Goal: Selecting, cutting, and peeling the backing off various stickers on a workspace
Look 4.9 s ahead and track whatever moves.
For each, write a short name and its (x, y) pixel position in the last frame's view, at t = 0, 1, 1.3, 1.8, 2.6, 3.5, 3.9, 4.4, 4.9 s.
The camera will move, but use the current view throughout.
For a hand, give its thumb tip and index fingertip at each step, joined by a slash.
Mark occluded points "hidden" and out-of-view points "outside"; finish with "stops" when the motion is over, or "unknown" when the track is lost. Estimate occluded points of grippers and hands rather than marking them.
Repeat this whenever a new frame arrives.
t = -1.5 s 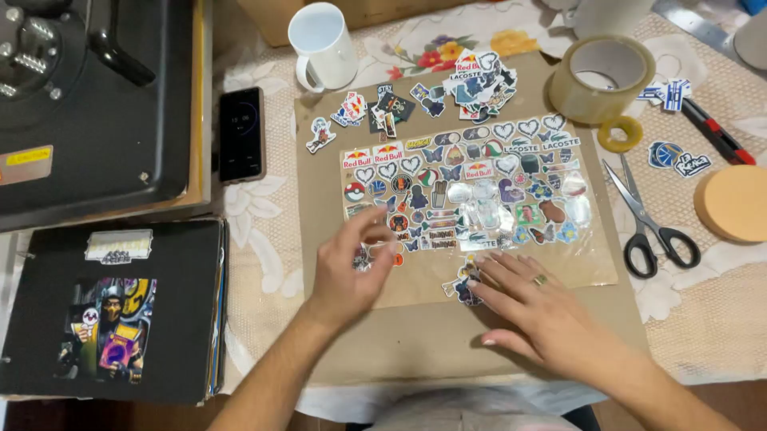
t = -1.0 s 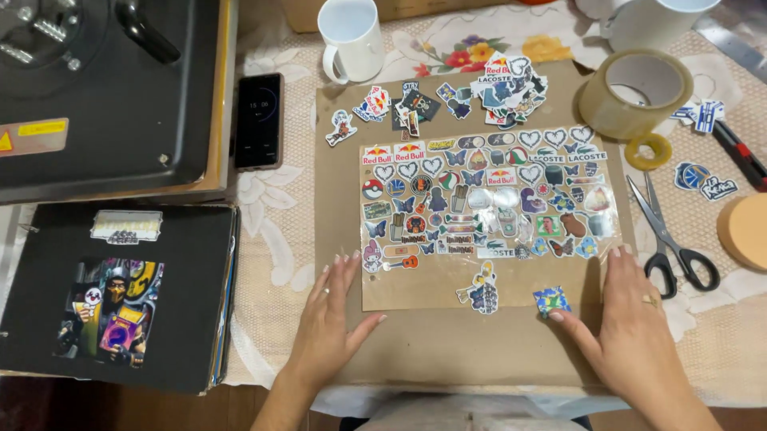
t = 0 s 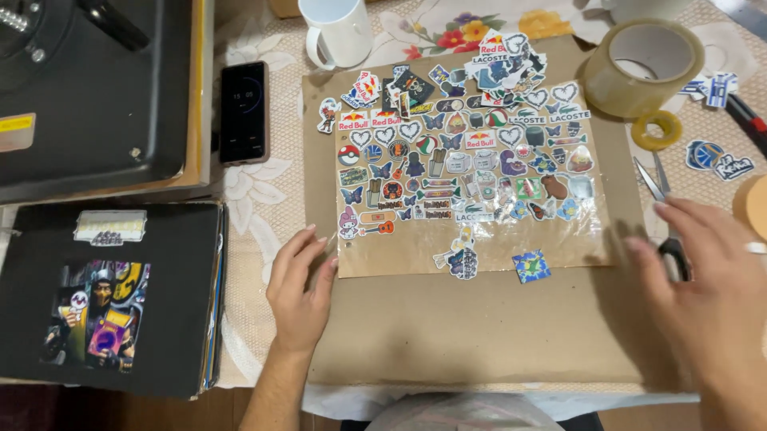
black-handled scissors: (666, 218) (691, 227) (553, 347) (519, 326) (517, 287) (655, 244) stops
left hand: (330, 258)/(323, 243) (418, 291)/(419, 277) (474, 306)/(486, 294) (487, 299)/(497, 288) (478, 252)/(475, 242) (377, 198)/(358, 172) (369, 195)/(344, 166) (348, 188)/(316, 155) (333, 188)/(301, 152)
right hand: (638, 234)/(659, 205) (694, 265)/(692, 224) (524, 413)/(537, 345) (491, 378)/(499, 328) (517, 288)/(524, 268) (656, 285)/(674, 243) (444, 314)/(442, 248) (486, 249)/(480, 232) (460, 254)/(477, 234)

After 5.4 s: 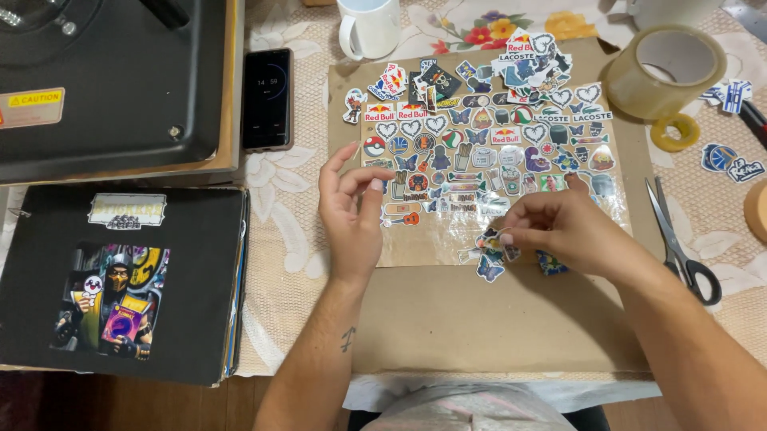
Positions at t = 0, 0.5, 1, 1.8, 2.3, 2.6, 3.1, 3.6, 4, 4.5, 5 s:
small yellow sticker: (505, 241) (503, 233) (502, 229) (525, 231) (535, 240) (629, 191) (621, 211) (618, 208) (619, 205) (608, 193) (609, 193)
left hand: (376, 182)/(355, 149) (397, 188)/(379, 154) (455, 251)/(462, 251) (479, 272)/(485, 269) (482, 272)/(456, 221) (470, 264)/(427, 188) (480, 267)/(449, 188) (481, 265)/(449, 187) (483, 264)/(451, 186) (484, 266)/(457, 188) (481, 262)/(472, 194)
right hand: (503, 237)/(508, 240) (519, 222)/(516, 230) (524, 261)/(498, 255) (531, 275)/(515, 262) (534, 277)/(514, 260) (626, 197)/(628, 186) (616, 207)/(625, 180) (610, 206)/(629, 186) (612, 205)/(626, 183) (600, 209)/(619, 181) (605, 190)/(624, 177)

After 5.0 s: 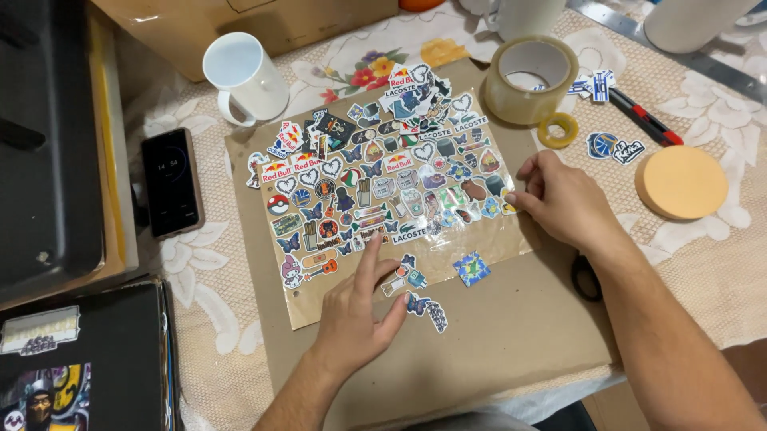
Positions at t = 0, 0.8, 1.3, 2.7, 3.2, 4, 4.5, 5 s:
black-handled scissors: (582, 263) (582, 263) (582, 263) (611, 252) (453, 365) (448, 319) (460, 293) (601, 237)
left hand: (405, 298)/(375, 236) (414, 355)/(421, 320) (419, 374)/(426, 346) (374, 332)/(381, 317) (416, 336)/(422, 324) (375, 317)/(393, 293) (395, 288)/(388, 279) (232, 246)/(213, 228)
right hand: (511, 197)/(525, 180) (440, 337)/(430, 329) (436, 352)/(442, 350) (598, 283)/(601, 236) (439, 409)/(447, 367) (440, 342)/(454, 320) (465, 311)/(469, 283) (618, 257)/(607, 225)

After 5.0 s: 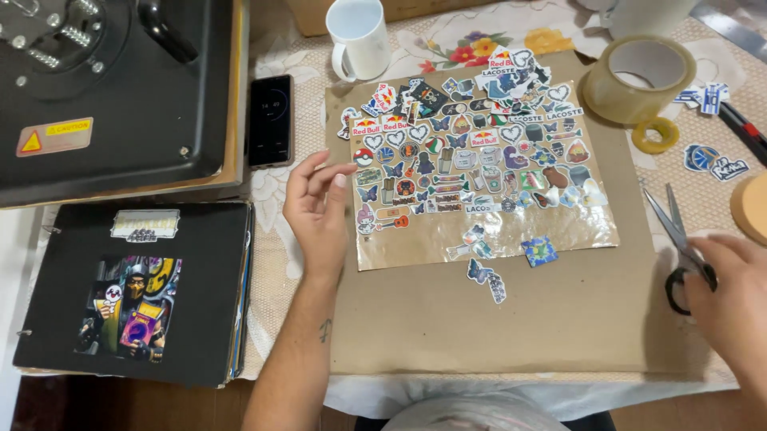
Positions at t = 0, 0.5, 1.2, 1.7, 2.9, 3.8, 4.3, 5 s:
black and white lettering sticker: (496, 287) (496, 287) (496, 287) (496, 287) (503, 270) (463, 273) (463, 274) (471, 275)
orange guitar sticker: (395, 223) (395, 222) (401, 255) (411, 277) stops
left hand: (341, 176)/(327, 158) (336, 179)/(324, 159) (339, 180)/(329, 161) (352, 186)/(347, 168) (356, 188)/(344, 164) (427, 285)/(427, 260) (430, 289)/(431, 266) (440, 294)/(438, 258)
right hand: (699, 273)/(692, 239) (405, 231)/(399, 212) (407, 254)/(406, 254) (495, 213)/(492, 207) (516, 275)/(513, 271) (496, 278)/(478, 270) (494, 280)/(480, 270) (496, 283)/(482, 276)

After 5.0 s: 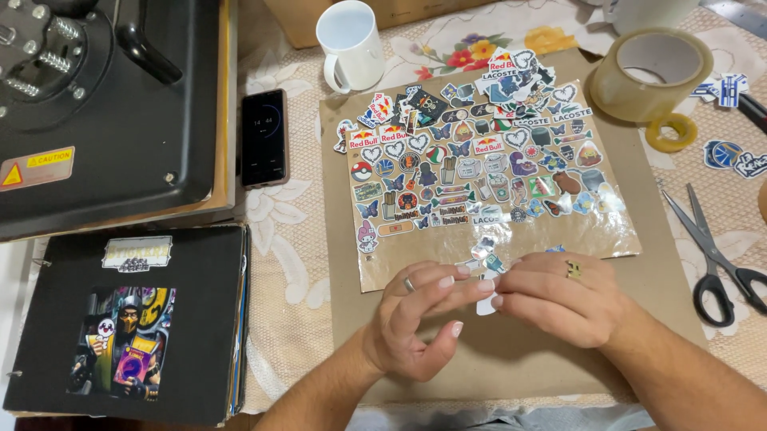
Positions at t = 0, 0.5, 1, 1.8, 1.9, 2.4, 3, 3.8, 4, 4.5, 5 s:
black and white lettering sticker: (487, 298) (428, 255) (383, 248) (388, 245) (389, 245) stops
left hand: (453, 319)/(450, 283) (355, 259)/(291, 216) (386, 273)/(346, 220) (387, 273)/(364, 225) (388, 272)/(366, 225) (390, 295)/(377, 239) (408, 261)/(388, 201) (332, 185)/(333, 174) (358, 191)/(360, 183) (378, 199)/(382, 192) (378, 199)/(381, 195)
right hand: (515, 307)/(498, 298) (430, 245)/(422, 247) (394, 244)/(387, 208) (400, 243)/(393, 207) (404, 240)/(397, 206) (410, 240)/(398, 245) (504, 213)/(492, 211) (483, 255)/(472, 212) (517, 219)/(510, 186) (492, 251)/(473, 217) (507, 276)/(479, 225)

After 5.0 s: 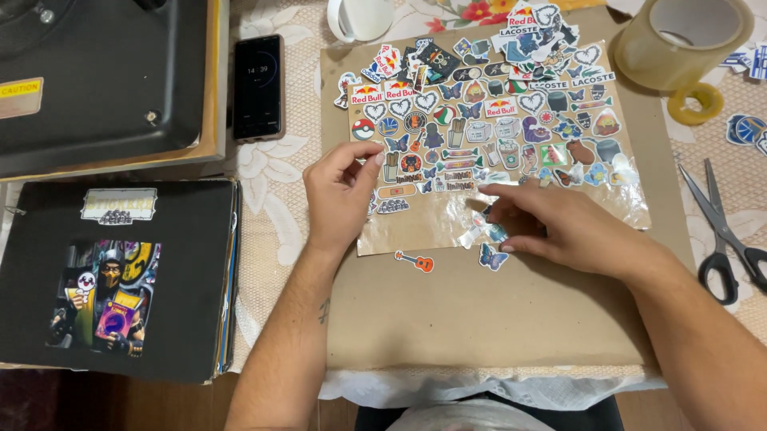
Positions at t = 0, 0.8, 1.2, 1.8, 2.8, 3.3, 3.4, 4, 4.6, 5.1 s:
blue butterfly sticker: (493, 257) (492, 270) (495, 242) (492, 266) (470, 216) (421, 205) (420, 205) (422, 205) (424, 196) (425, 187)
left hand: (379, 156)/(382, 152) (384, 158)/(387, 153) (484, 246)/(492, 241) (481, 272)/(485, 272) (463, 242)/(455, 213) (402, 230)/(408, 213) (407, 230)/(412, 212) (435, 243)/(424, 206) (455, 252)/(423, 213) (432, 193)/(408, 211)
right hand: (509, 245)/(484, 191) (494, 273)/(463, 229) (496, 250)/(508, 212) (491, 287)/(502, 255) (480, 216)/(477, 213) (438, 202)/(441, 209) (436, 209)/(438, 215) (432, 205)/(435, 214) (495, 201)/(492, 199) (400, 31)/(402, 8)

